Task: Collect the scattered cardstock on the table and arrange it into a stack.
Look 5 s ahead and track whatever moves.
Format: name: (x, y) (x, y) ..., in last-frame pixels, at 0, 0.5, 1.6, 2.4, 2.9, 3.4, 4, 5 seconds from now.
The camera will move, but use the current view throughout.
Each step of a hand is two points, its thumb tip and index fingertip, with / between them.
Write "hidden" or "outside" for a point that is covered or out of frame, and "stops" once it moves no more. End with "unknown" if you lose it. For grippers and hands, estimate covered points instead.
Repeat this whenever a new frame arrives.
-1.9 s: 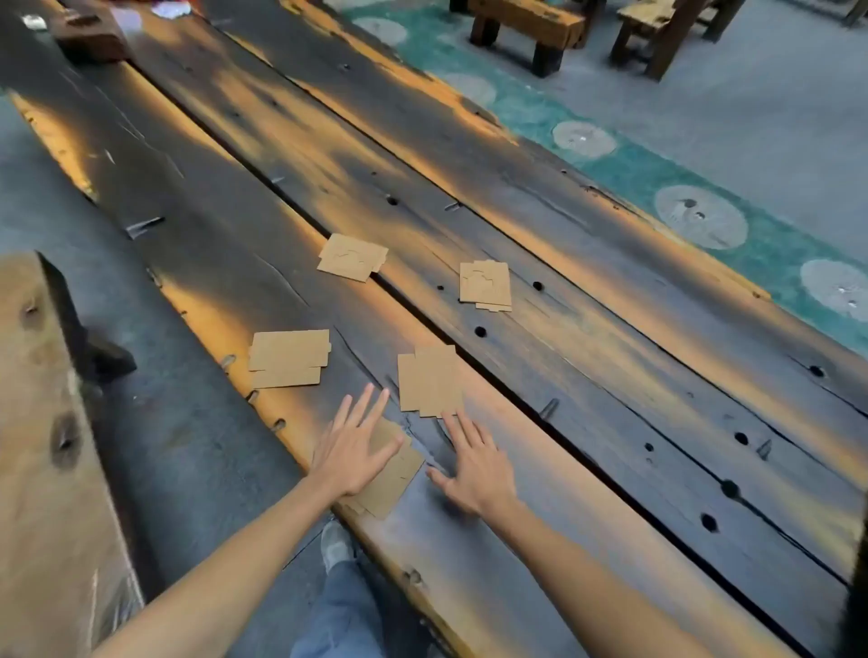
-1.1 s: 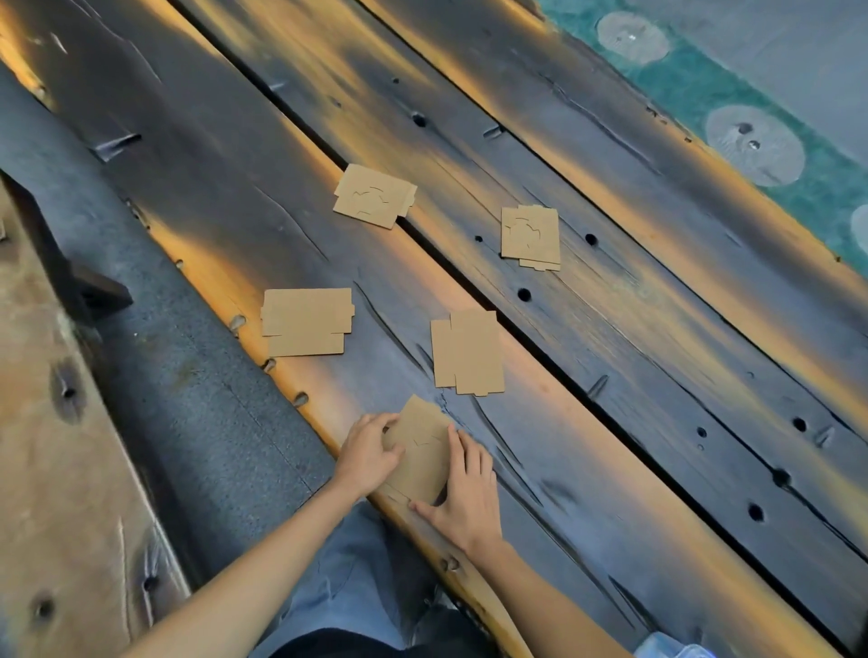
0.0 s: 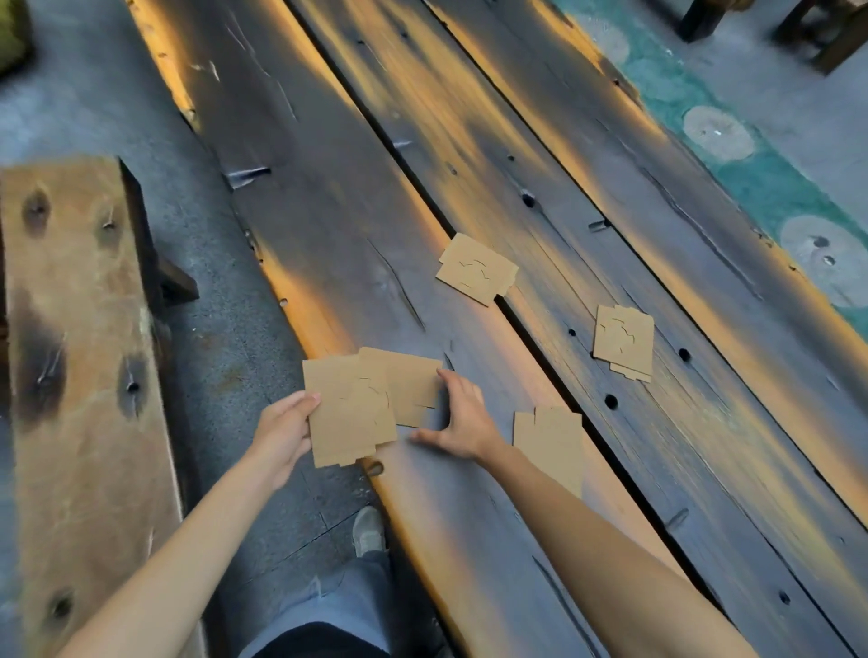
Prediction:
brown cardstock piece: (349, 408) (324, 399) hidden hidden hidden hidden hidden hidden
brown cardstock piece: (403, 384) (390, 384) (467, 420) (456, 473) (451, 478) (510, 496) hidden hidden
brown cardstock piece: (551, 445) (551, 445) (551, 445) (546, 449) (541, 446) (591, 468) (583, 499) (473, 392)
left hand: (316, 399)/(331, 396) (294, 394)/(308, 388) (450, 458)/(472, 439) (442, 482)/(447, 466) (443, 490)/(440, 476) (510, 506)/(502, 490) (566, 536)/(569, 514) (445, 391)/(452, 390)
right hand: (408, 434)/(441, 371) (396, 416)/(419, 349) (449, 475)/(451, 431) (568, 475)/(602, 464) (541, 478)/(591, 467) (621, 519)/(625, 477) (590, 580)/(588, 520) (522, 400)/(514, 376)

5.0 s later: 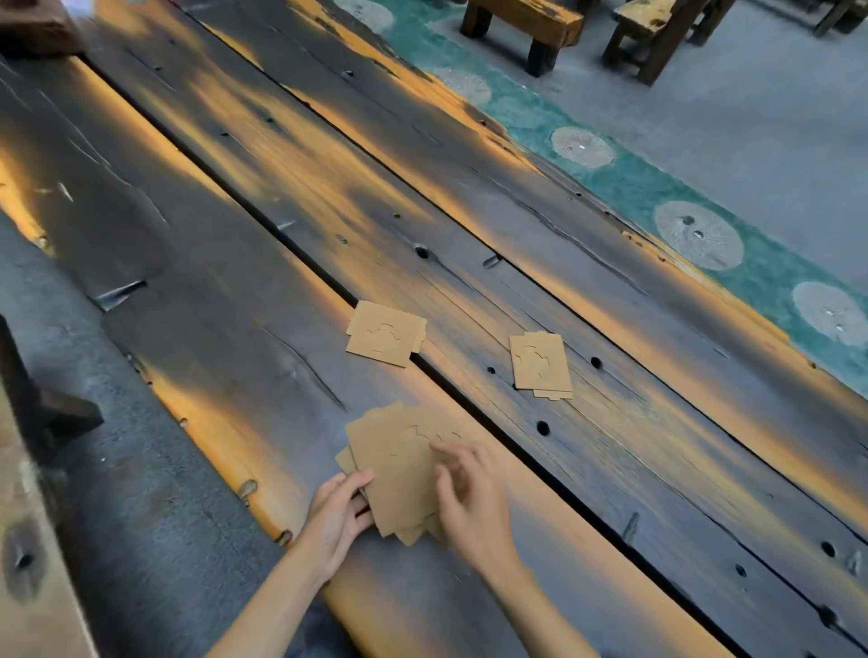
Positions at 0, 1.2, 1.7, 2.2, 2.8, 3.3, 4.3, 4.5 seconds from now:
brown cardstock piece: (403, 465) (318, 360) (337, 346) hidden hidden hidden hidden hidden
brown cardstock piece: (385, 332) (378, 329) (409, 310) (383, 331) (413, 352) (430, 368) (443, 338) (460, 313)
left hand: (371, 477)/(379, 472) (290, 374)/(299, 368) (313, 358)/(323, 353) (357, 358)/(371, 346) (392, 364)/(404, 363) (414, 367)/(416, 366) (397, 369)/(411, 367) (394, 369)/(402, 371)
right hand: (443, 470)/(429, 448) (381, 351)/(411, 300) (420, 327)/(419, 310) (355, 366)/(365, 324) (400, 373)/(425, 345) (454, 368)/(473, 358) (483, 377)/(471, 343) (488, 348)/(495, 315)

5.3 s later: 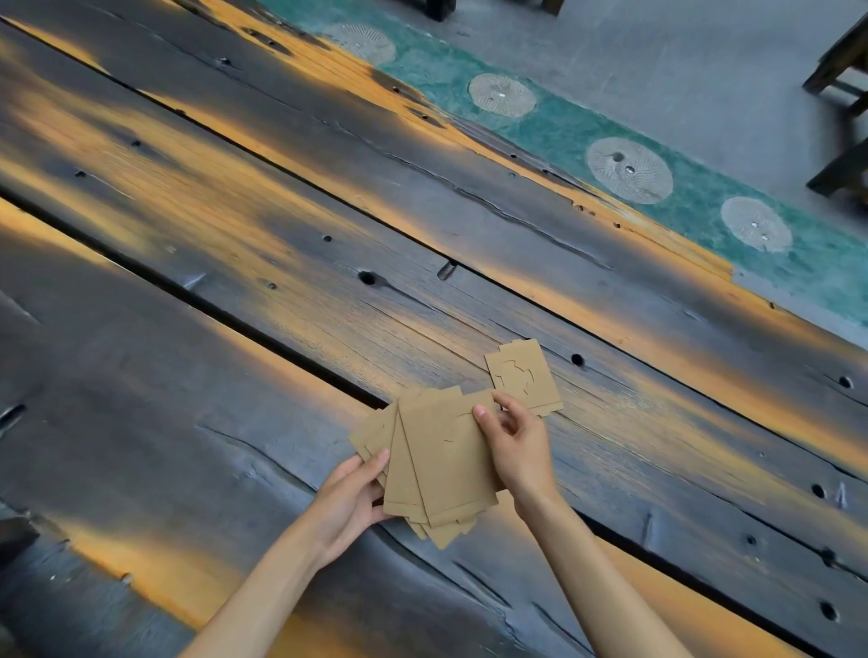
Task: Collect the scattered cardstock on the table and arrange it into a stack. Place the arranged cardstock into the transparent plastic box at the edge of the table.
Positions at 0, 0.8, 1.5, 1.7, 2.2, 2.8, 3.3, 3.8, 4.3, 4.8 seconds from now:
brown cardstock piece: (452, 454) (434, 442) (429, 428) (428, 431) (419, 449) hidden hidden hidden hidden hidden
brown cardstock piece: (523, 377) (523, 377) (522, 375) (521, 373) (493, 463) (474, 509) (483, 525) (508, 581) outside outside
left hand: (390, 453)/(408, 444) (402, 449)/(408, 439) (400, 436)/(406, 429) (400, 436)/(405, 429) (402, 446)/(411, 438) (428, 509)/(429, 483) (439, 520)/(454, 505) (468, 573)/(489, 548) (570, 652)/(569, 621) outside
right hand: (479, 405)/(485, 389) (508, 387)/(519, 383) (530, 391)/(552, 384) (553, 386)/(551, 378) (506, 410)/(506, 405) (439, 470)/(450, 418) (494, 513)/(541, 473) (533, 587)/(577, 548) outside outside

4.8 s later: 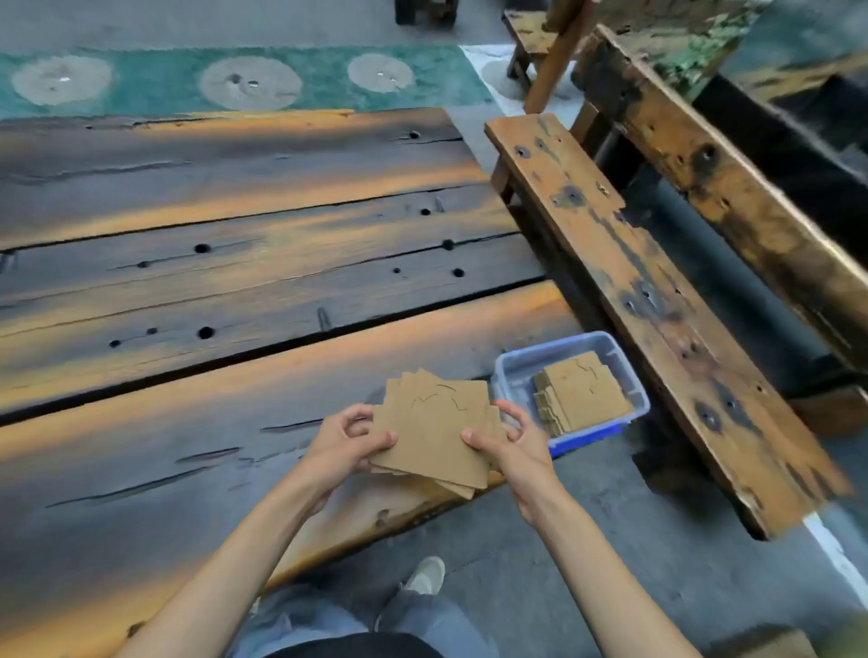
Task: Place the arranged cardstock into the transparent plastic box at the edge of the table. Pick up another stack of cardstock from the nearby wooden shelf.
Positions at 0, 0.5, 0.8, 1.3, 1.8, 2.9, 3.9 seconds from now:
brown cardstock piece: (434, 430) (579, 397) (602, 366) (589, 381) (593, 379) (633, 403) hidden
left hand: (392, 439)/(387, 425) (534, 414)/(522, 387) (563, 392)/(549, 370) (562, 413)/(543, 393) (559, 389)/(540, 390) (758, 564)/(785, 524) outside
right hand: (460, 441)/(491, 408) (592, 404)/(611, 374) (609, 372)/(623, 338) (601, 383)/(605, 354) (611, 380)/(611, 364) (827, 601)/outside outside

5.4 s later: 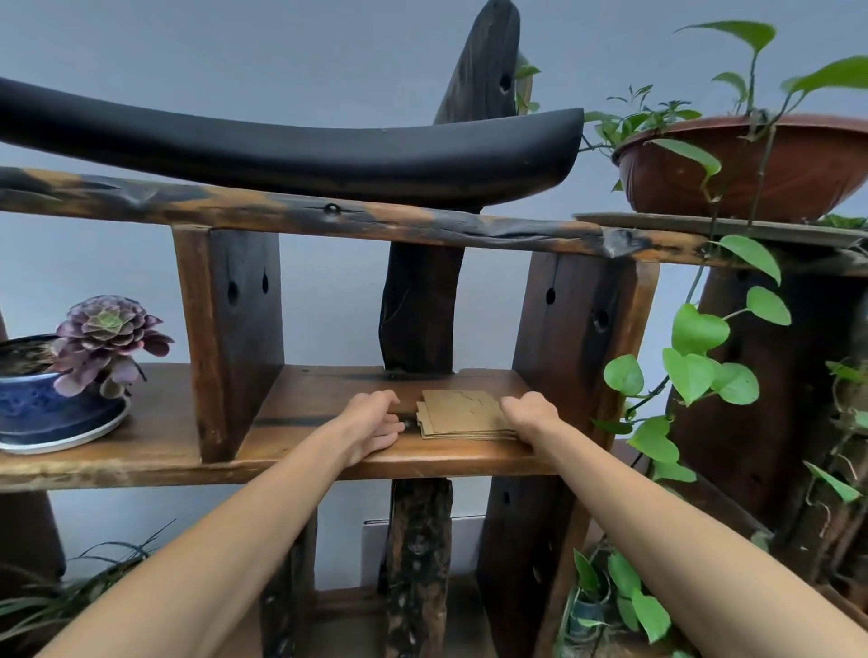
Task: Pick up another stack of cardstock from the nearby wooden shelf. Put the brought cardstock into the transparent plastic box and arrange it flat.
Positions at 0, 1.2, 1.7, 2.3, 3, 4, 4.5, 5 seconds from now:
neat stack of brown cardstock: (465, 414) (458, 412) (432, 469) (431, 633) outside hidden hidden hidden
left hand: (395, 405)/(392, 406) (406, 427)/(398, 409) (372, 493)/(367, 462) outside/(351, 640) outside unknown
right hand: (508, 400)/(515, 411) (501, 428)/(503, 419) (484, 499)/(484, 468) (485, 647)/(477, 605) outside unknown

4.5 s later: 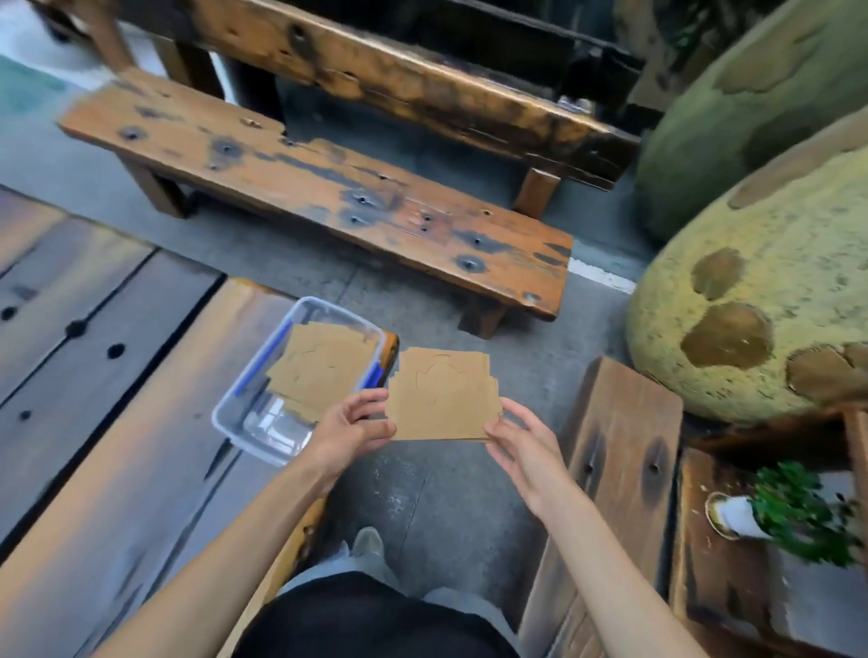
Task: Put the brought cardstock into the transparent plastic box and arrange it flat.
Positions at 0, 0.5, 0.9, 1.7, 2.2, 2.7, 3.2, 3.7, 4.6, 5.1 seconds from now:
neat stack of brown cardstock: (443, 395) (338, 364) (308, 357) (308, 358) (320, 365) (326, 371) (332, 368) (333, 370) (336, 366) (341, 370)
left hand: (393, 431)/(391, 399) (302, 417)/(291, 389) (293, 418)/(275, 393) (306, 409)/(280, 395) (317, 407)/(295, 416) (309, 362)/(270, 360) (316, 367)/(282, 370) (321, 365)/(283, 392) (322, 358)/(276, 386) (324, 359)/(301, 372)
right hand: (486, 429)/(495, 403) (388, 373)/(387, 351) (361, 352)/(353, 333) (356, 342)/(342, 327) (350, 324)/(351, 318) (323, 370)/(287, 348) (342, 364)/(321, 340) (336, 369)/(298, 354) (330, 365)/(300, 360) (343, 368)/(311, 361)

